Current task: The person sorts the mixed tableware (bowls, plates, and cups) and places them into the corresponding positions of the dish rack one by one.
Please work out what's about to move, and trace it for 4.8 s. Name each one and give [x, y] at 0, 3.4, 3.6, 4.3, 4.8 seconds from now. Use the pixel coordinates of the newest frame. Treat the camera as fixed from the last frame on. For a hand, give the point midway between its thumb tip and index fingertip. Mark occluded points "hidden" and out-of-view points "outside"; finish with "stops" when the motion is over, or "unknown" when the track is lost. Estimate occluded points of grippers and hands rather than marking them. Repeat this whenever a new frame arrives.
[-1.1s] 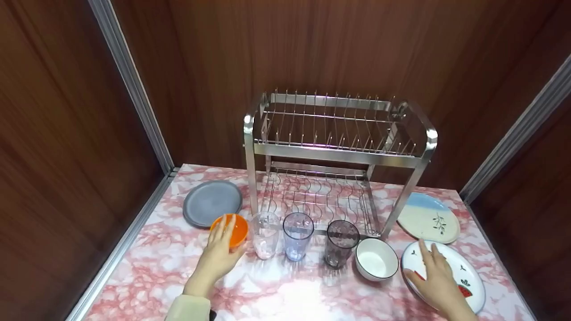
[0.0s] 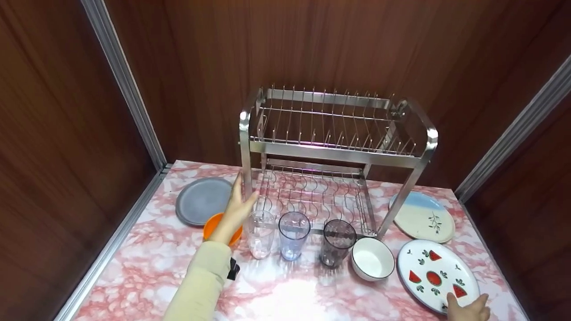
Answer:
white plate with watermelon pattern: [438, 277] [435, 252] [430, 250] [408, 238] [388, 226]
right hand: [471, 291] [461, 284] [459, 280] [440, 260] [421, 246]

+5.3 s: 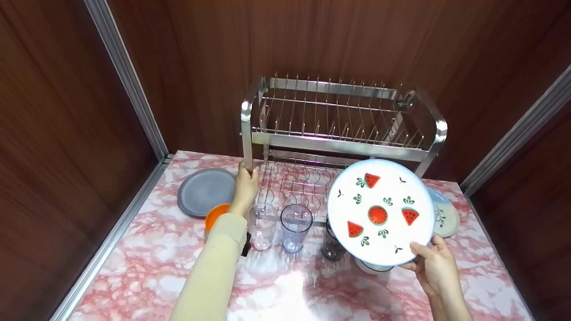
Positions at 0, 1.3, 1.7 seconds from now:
white plate with watermelon pattern: [381, 213] [385, 185] hidden
right hand: [417, 232] [425, 205] unknown

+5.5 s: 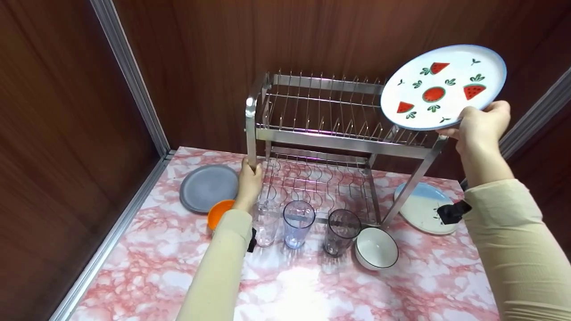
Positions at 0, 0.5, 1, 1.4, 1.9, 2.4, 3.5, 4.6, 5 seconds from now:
white plate with watermelon pattern: [442, 88] [445, 82] [449, 79] [440, 80] [430, 82] [423, 87] [421, 90] stops
right hand: [475, 107] [476, 104] [477, 102] [466, 100] [460, 98] [452, 101] [444, 99] [439, 100] [439, 100]

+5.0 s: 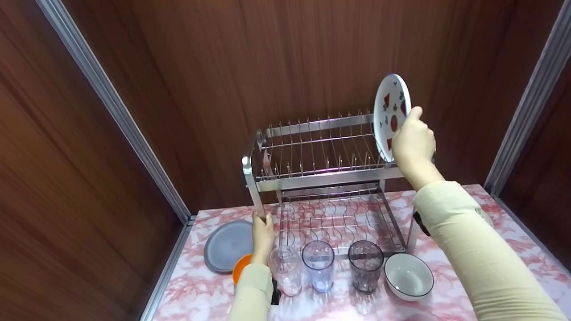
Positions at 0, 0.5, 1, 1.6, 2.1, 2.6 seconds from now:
right hand: [414, 119] [417, 122] [418, 122] [417, 123] [416, 127] [418, 134]

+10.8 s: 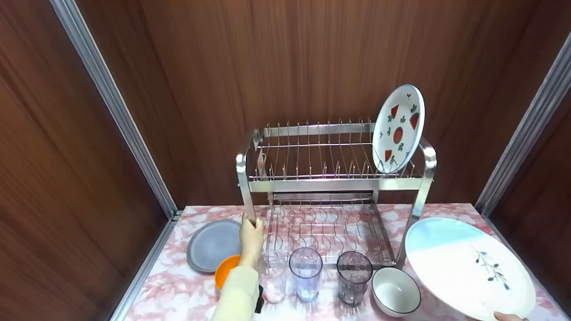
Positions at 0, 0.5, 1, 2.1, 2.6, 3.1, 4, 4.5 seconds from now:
blue and cream plate with leaf sprig: hidden hidden hidden [389, 237] [374, 217] [368, 194] [358, 166] [358, 155]

